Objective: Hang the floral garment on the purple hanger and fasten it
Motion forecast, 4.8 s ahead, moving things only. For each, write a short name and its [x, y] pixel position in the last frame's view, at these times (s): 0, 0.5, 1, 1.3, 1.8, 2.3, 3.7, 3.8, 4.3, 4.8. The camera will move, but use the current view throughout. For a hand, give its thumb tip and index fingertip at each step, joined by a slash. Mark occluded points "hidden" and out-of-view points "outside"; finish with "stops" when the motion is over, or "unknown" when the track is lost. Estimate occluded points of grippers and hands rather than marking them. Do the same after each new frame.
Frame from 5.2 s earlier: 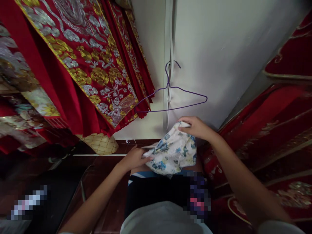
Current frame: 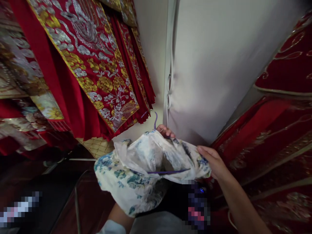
white floral garment: [146, 172] [169, 136] [168, 142] [166, 135] [166, 138] [166, 138] [172, 139] [174, 137] [163, 140] [176, 144]
purple wire hanger: hidden [185, 87] [175, 97] stops
right hand: [197, 148]/[195, 154] [217, 111]/[215, 113] unknown

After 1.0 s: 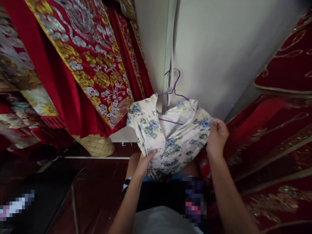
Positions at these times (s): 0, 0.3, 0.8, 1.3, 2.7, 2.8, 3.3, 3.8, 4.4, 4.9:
white floral garment: [167, 140] [164, 132] [165, 135] [165, 136] [172, 136] [173, 134] [162, 138] [174, 142] [174, 169] [182, 153]
left hand: [155, 150]/[151, 142] [164, 155]/[159, 146] [167, 160]/[165, 149] [158, 153]/[144, 146] [172, 120]/[172, 108] [176, 111]/[178, 106] [126, 101]/[131, 105] unknown

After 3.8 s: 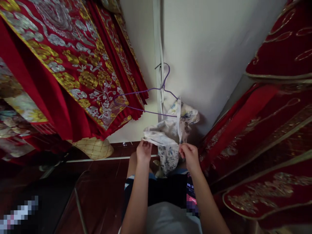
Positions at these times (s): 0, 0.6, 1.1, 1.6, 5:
white floral garment: [171, 138] [170, 165] [178, 149] [159, 135] hidden
right hand: [180, 145]/[181, 152] [176, 143]/[165, 151] [182, 122]/[187, 124] unknown

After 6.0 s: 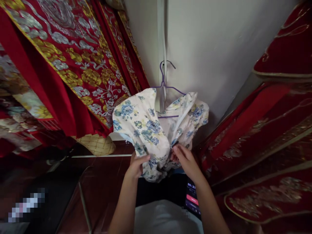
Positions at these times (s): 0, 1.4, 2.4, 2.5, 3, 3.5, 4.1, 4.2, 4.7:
white floral garment: [158, 133] [164, 126] [166, 128] [165, 128] [163, 126] [164, 131] [163, 160] [161, 160] [160, 160]
right hand: [173, 147]/[173, 154] [167, 101]/[167, 108] [167, 110]/[167, 116] [167, 113]/[166, 118] [169, 127]/[170, 133] [164, 135]/[164, 126] [162, 137]/[161, 151] [162, 138]/[161, 156] [162, 139]/[153, 141]

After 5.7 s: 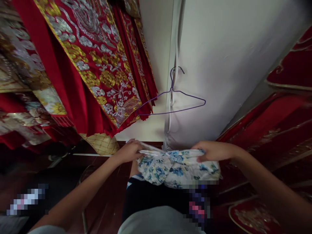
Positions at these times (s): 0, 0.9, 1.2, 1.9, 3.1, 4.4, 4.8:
white floral garment: [176, 168] [171, 139] [169, 140] [170, 141] [176, 132] [176, 133] [177, 126]
purple wire hanger: [172, 92] [172, 92] [177, 93] [175, 92] hidden hidden [168, 79]
left hand: [146, 154]/[142, 153] [145, 124]/[144, 128] [150, 114]/[149, 117] [160, 103]/[161, 106] unknown
right hand: [197, 160]/[190, 156] [190, 113]/[196, 118] [192, 117]/[197, 122] [200, 124]/[209, 104] [224, 109]/[223, 109] [236, 105]/[226, 106] [229, 84]/[227, 88]

